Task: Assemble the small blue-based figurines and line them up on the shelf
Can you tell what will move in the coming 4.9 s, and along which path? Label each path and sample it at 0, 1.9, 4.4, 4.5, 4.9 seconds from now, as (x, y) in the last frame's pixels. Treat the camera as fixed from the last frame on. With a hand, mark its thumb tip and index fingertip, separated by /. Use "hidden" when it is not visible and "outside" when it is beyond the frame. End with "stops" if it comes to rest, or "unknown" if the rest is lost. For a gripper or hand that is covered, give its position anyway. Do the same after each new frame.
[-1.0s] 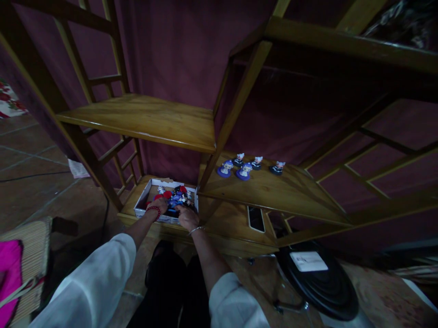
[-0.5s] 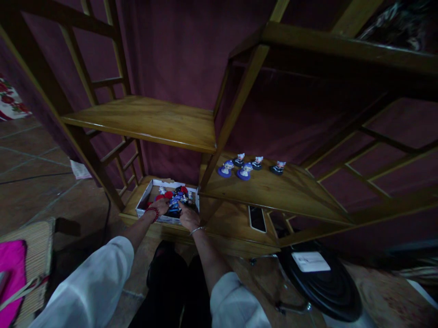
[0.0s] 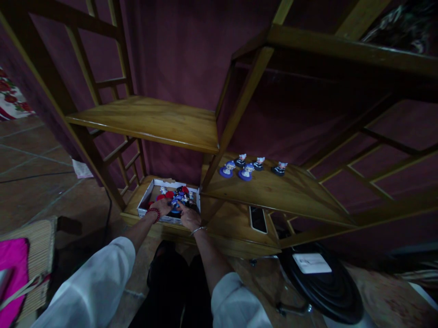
left hand: (173, 206)/(173, 203) (156, 194)/(155, 193) (159, 194)/(156, 194) stops
right hand: (183, 216)/(177, 201) (182, 218)/(178, 220) unknown

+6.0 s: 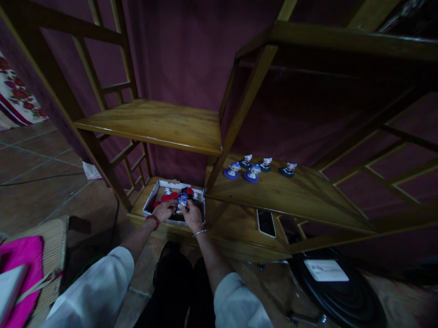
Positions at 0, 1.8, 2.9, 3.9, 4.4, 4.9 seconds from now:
small white and purple figurine: (183, 201) (189, 203) (189, 202) (189, 207) (196, 223) (202, 253)
round blue figurine base: hidden hidden hidden hidden (185, 226) (188, 255)
left hand: (175, 208)/(179, 204) (173, 207)/(178, 202) (172, 201)/(173, 194) (177, 207)/(179, 202) (184, 229)/(186, 220) (190, 263)/(195, 247)
right hand: (182, 206)/(182, 202) (188, 203)/(189, 201) (188, 203)/(189, 201) (188, 209)/(188, 205) (194, 229)/(196, 221) (199, 260)/(201, 247)

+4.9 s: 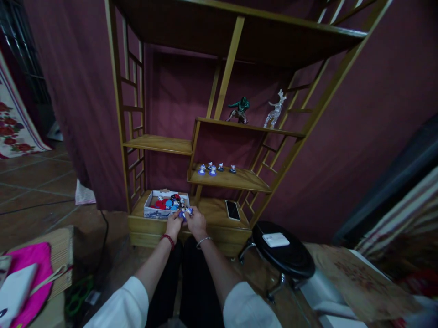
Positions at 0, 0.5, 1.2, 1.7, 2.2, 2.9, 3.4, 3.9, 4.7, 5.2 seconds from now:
left hand: (183, 218)/(185, 211) (185, 225)/(185, 213) (188, 226)/(186, 215) (187, 226)/(185, 216) (184, 224)/(184, 215) (183, 223)/(183, 216) (184, 224)/(185, 219) (184, 218)/(187, 215) (179, 210)/(183, 210) (178, 212)/(181, 212)

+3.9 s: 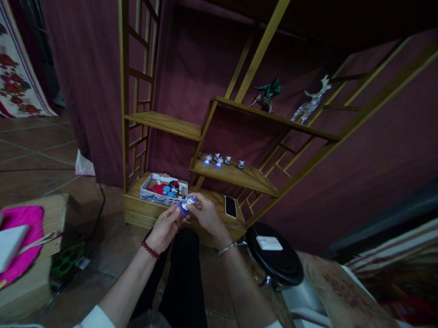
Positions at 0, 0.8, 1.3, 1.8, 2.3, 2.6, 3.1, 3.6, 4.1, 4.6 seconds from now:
small white and purple figurine: (190, 201) (187, 195) (185, 195) (182, 200) (176, 201) (173, 200) (174, 198) (178, 199) (180, 201) (184, 204)
round blue figurine base: (184, 209) (179, 203) (179, 203) (176, 207) (170, 208) (168, 207) (166, 204) (170, 205) (172, 208) (180, 213)
left hand: (181, 209)/(185, 205) (177, 199)/(181, 200) (176, 201)/(179, 201) (174, 207)/(177, 204) (167, 207)/(173, 204) (166, 207)/(170, 201) (167, 207)/(167, 196) (175, 212)/(168, 196) (174, 211)/(171, 199) (179, 214)/(177, 211)
right hand: (188, 206)/(186, 198) (185, 199)/(185, 191) (183, 200)/(183, 192) (180, 204)/(178, 197) (173, 205)/(169, 197) (171, 204)/(168, 195) (171, 203)/(169, 196) (175, 203)/(174, 196) (178, 205)/(176, 199) (184, 208)/(177, 200)

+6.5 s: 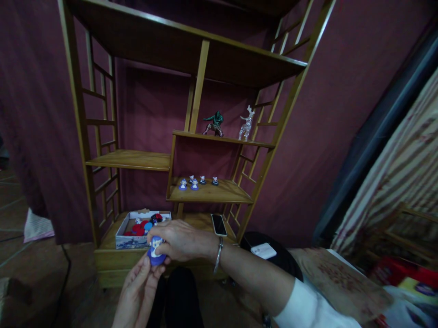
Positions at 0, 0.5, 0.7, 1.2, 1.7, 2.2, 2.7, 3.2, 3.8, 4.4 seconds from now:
small white and purple figurine: (156, 245) (159, 245) (159, 245) (169, 236) (187, 211) (200, 199) (209, 195) (212, 192) (213, 184) (210, 182)
round blue figurine base: (156, 257) (159, 256) (159, 257) (169, 248) (187, 219) (199, 204) (208, 199) (211, 196) (213, 188) (209, 186)
left hand: (157, 262)/(154, 255) (159, 259)/(157, 254) (160, 259)/(158, 255) (167, 247)/(168, 240) (184, 218)/(187, 212) (198, 205)/(197, 200) (209, 200)/(208, 196) (210, 199)/(210, 194) (208, 194)/(213, 190) (210, 192)/(212, 188)
right hand: (155, 252)/(149, 245) (161, 252)/(153, 244) (161, 251)/(153, 244) (171, 240)/(160, 231) (188, 216)/(181, 206) (199, 204)/(198, 201) (208, 200)/(207, 197) (210, 196)/(211, 192) (211, 187)/(211, 184) (209, 185)/(209, 182)

